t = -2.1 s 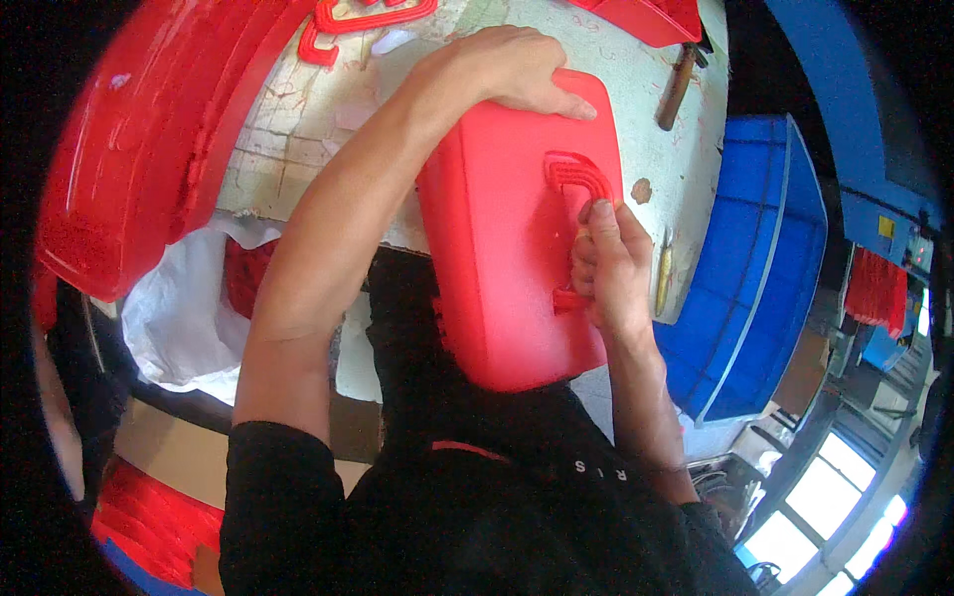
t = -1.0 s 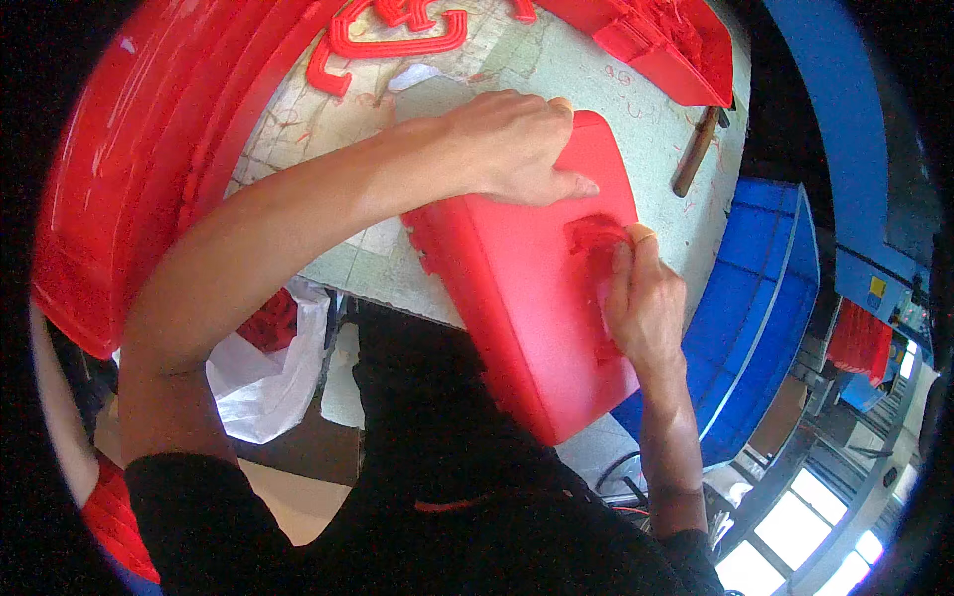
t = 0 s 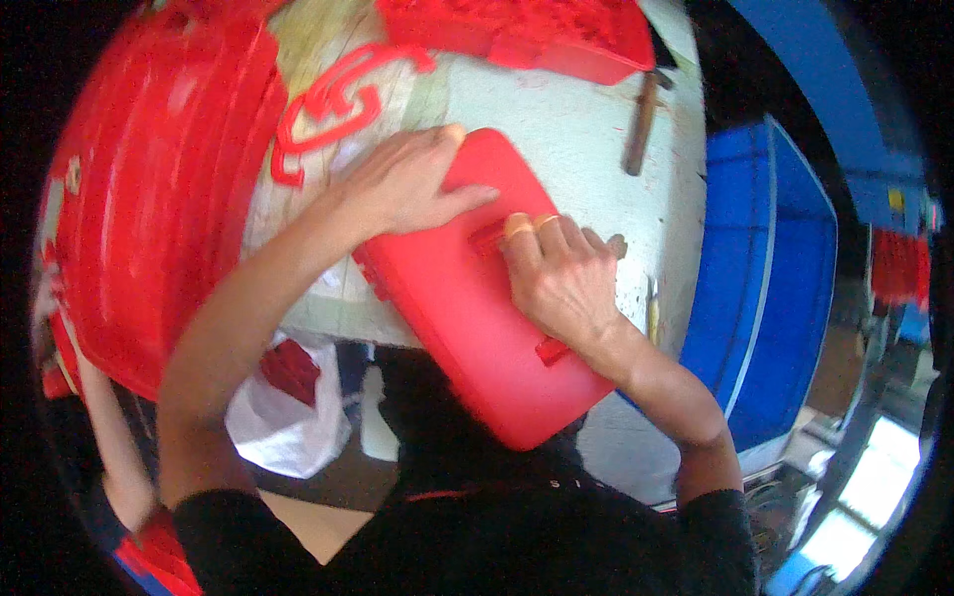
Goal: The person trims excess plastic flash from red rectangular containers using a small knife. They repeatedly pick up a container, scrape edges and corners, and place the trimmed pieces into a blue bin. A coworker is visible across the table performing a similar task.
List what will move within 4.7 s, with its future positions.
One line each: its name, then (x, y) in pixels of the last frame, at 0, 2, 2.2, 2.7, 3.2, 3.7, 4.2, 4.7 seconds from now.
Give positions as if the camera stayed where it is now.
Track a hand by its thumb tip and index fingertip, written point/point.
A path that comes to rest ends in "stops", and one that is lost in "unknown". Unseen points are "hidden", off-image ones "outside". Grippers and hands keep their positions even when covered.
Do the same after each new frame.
red plastic toolbox lid: (484, 291) (432, 409) (425, 405) (420, 399) (423, 400) (434, 407) (438, 406) hidden
red plastic handle: (529, 291) (494, 427) (489, 428) (488, 427) (492, 428) (503, 435) (509, 438) hidden
small yellow-handled knife: (653, 313) (527, 403) (501, 395) (503, 423) (514, 388) (508, 395) (519, 398) (580, 253)
left hand: (477, 188)/(454, 142) (391, 422)/(396, 369) (378, 432)/(389, 379) (370, 432)/(382, 373) (376, 424)/(391, 369) (394, 435)/(411, 389) (410, 430)/(418, 385) unknown
right hand: (519, 251)/(522, 220) (537, 410)/(532, 407) (509, 404)/(508, 402) (512, 433)/(515, 433) (496, 412)/(518, 385) (522, 415)/(528, 409) (529, 432)/(534, 423) (596, 316)/(613, 289)

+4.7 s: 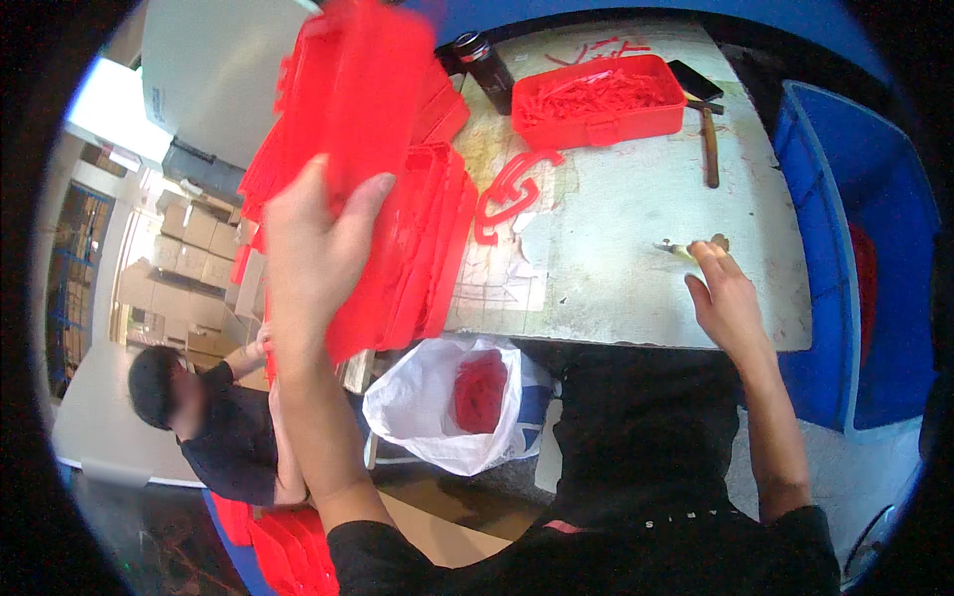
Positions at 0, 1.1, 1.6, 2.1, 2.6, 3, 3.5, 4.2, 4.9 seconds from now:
red plastic toolbox lid: (355, 127) (370, 241) stops
small yellow-handled knife: (686, 253) (771, 254) stops
red plastic toolbox lid: (863, 291) (862, 225) (623, 185) (617, 209) (630, 261) stops
small red plastic strip: hidden hidden hidden hidden hidden hidden hidden (684, 249) (749, 323)
left hand: (380, 193)/(352, 184) (665, 354)/(671, 347) (465, 229)/(512, 200) (555, 292)/(543, 259) (556, 224)/(554, 218) (546, 160)/(538, 160) (599, 112)/(588, 104) (674, 231)/(665, 247) (760, 249)/(765, 244)
right hand: (700, 287)/(702, 259) (868, 221)/(863, 223) (774, 256)/(753, 220) (734, 285)/(734, 267) (786, 283)/(793, 263) (796, 287)/(796, 275) (801, 320)/(801, 312) (706, 226)/(698, 189) (763, 315)/(759, 300)

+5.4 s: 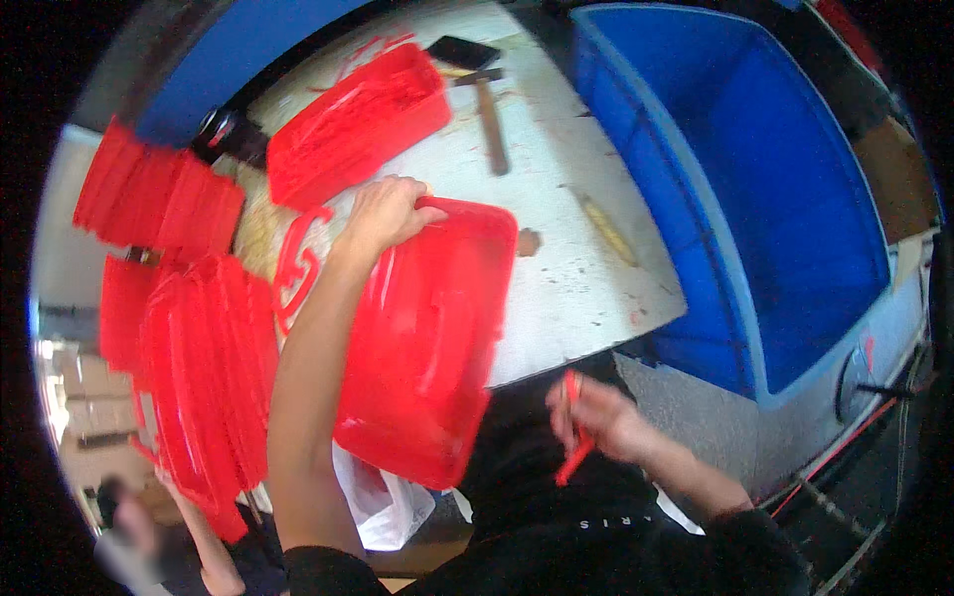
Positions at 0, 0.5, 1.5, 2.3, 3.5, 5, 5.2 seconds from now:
red plastic toolbox lid: (425, 340) (460, 382) (460, 387) (462, 386) (479, 385) (423, 372) (428, 373)
small red plastic strip: (574, 435) (648, 401) (443, 269) (444, 269) hidden hidden hidden
left hand: (440, 217)/(421, 207) (411, 269)/(388, 271) (447, 290)/(430, 276) (444, 283)/(426, 277) (433, 270)/(425, 263) (376, 287)/(394, 270) (359, 308)/(376, 279)
right hand: (570, 410)/(553, 406) (648, 395)/(635, 406) (452, 273)/(475, 270) (454, 271)/(474, 271) (467, 250)/(480, 249) (402, 105)/(411, 97) (406, 85)/(413, 85)

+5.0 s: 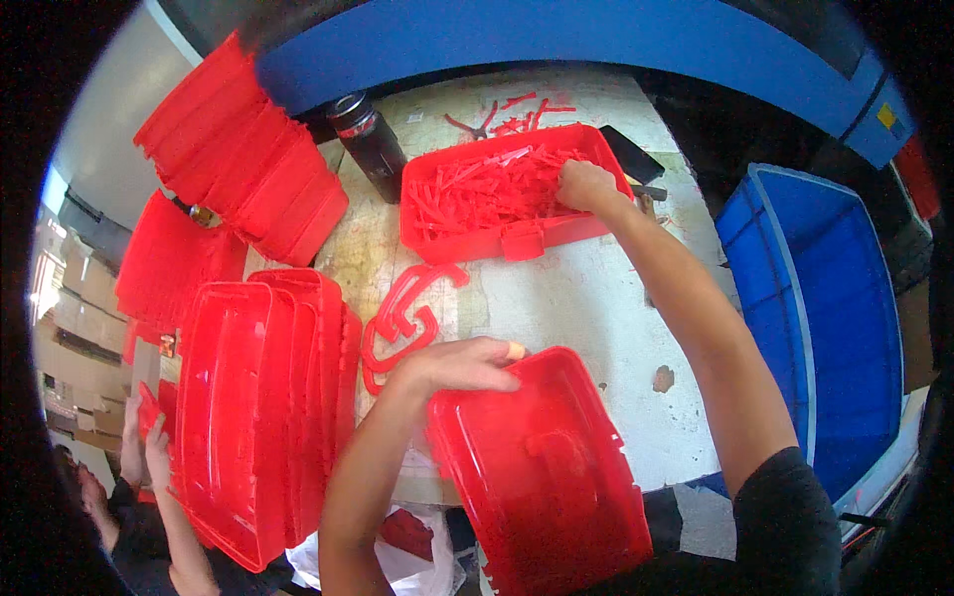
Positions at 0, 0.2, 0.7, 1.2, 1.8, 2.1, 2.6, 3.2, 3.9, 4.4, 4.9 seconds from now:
small yellow-handled knife: (717, 376) (717, 376) (717, 376) (717, 376) (717, 376) (717, 376) (717, 376) (717, 376) (717, 376) (717, 376) (702, 395)
red plastic toolbox lid: (540, 477) (531, 472) (590, 498) (570, 468) (561, 483) (564, 484) (561, 485) (575, 480) (581, 476) (579, 478) (589, 459)
small red plastic strip: hidden (580, 166) (688, 351) (762, 469) (567, 348) (562, 360) (553, 366) hidden hidden hidden hidden
left hand: (518, 386)/(530, 368) (474, 392)/(498, 365) (558, 428)/(573, 401) (616, 358)/(612, 345) (535, 351)/(537, 331) (540, 369)/(546, 354) (543, 383)/(536, 367) (530, 371)/(525, 360) (529, 366)/(528, 355) (533, 363)/(534, 349) (565, 359)/(557, 345)
right hand: (561, 188)/(569, 182) (579, 172)/(581, 172) (703, 370)/(682, 368) (774, 466)/(751, 472) (587, 368)/(589, 359) (582, 378)/(591, 371) (561, 380)/(580, 377) (563, 375)/(569, 373) (567, 361)/(573, 359) (566, 362)/(572, 357) (684, 315)/(677, 301)

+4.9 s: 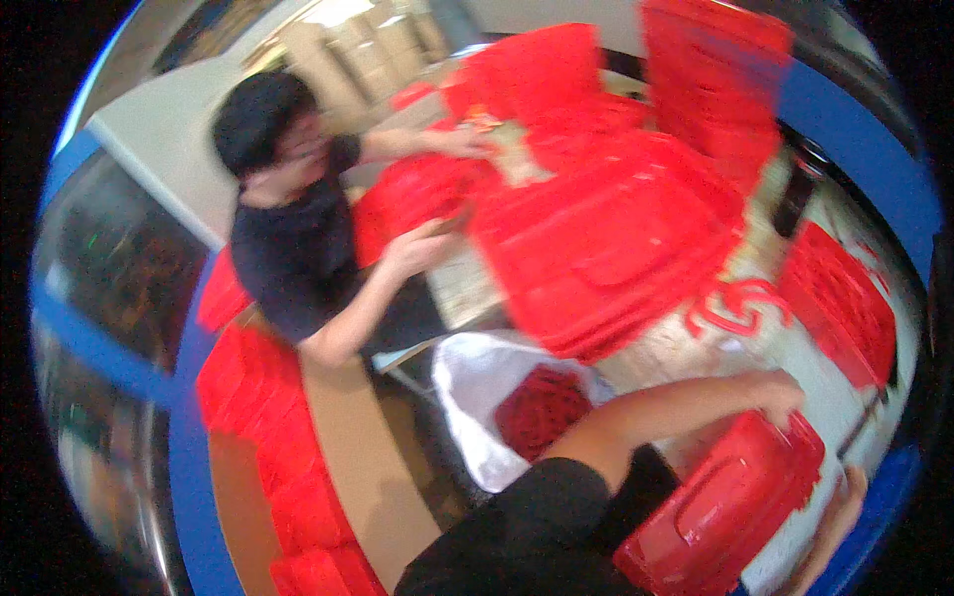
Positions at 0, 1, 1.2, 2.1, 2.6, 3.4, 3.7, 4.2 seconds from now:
small yellow-handled knife: (807, 535) (781, 532) (760, 559) (784, 500) (777, 509) (765, 550) (790, 505) (780, 526)
red plastic toolbox lid: (723, 507) (708, 481) (702, 456) (707, 463) (710, 463) (700, 464) (697, 461) (686, 467)
left hand: (781, 431)/(781, 419) (775, 407)/(784, 391) (782, 416)/(794, 405) (783, 460)/(780, 441) (784, 459)/(779, 441) (785, 459)/(782, 440) (788, 461)/(785, 444) (790, 461)/(788, 448)
right hand: (841, 480)/(844, 469) (766, 540)/(765, 532) (753, 561)/(748, 554) (786, 499)/(768, 507) (776, 509)/(759, 516) (747, 567)/(742, 572) (794, 511)/(789, 521) (782, 532)/(778, 544)

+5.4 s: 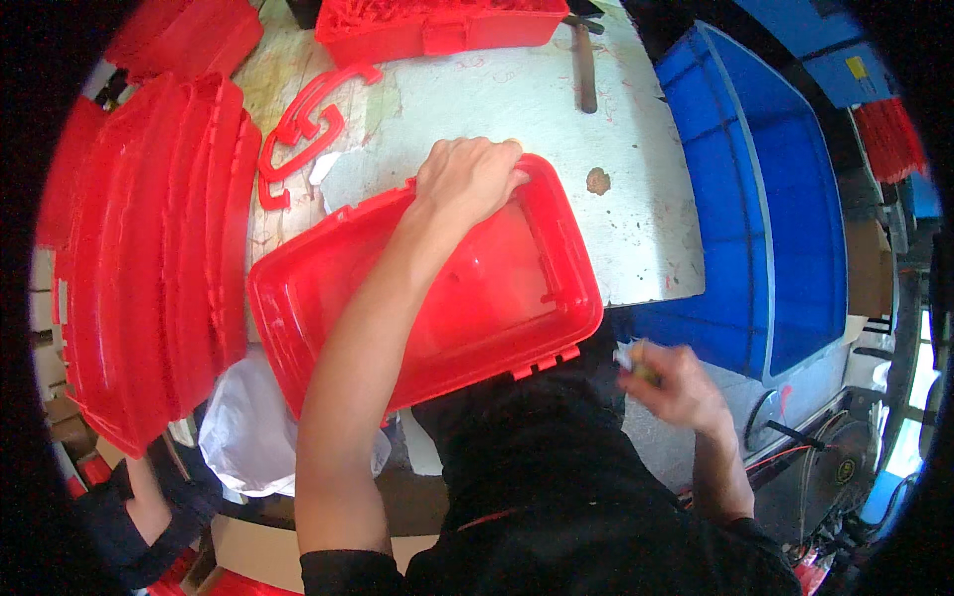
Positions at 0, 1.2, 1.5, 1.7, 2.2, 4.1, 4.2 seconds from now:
small yellow-handled knife: (635, 367) (574, 210) (582, 216) (588, 221) (592, 221) (569, 198) (567, 204)
right hand: (618, 374)/(627, 356) (584, 208)/(593, 222) (592, 216)/(608, 231) (597, 219)/(612, 233) (600, 222)/(618, 235) (566, 202)/(590, 213) (568, 219)/(593, 230)

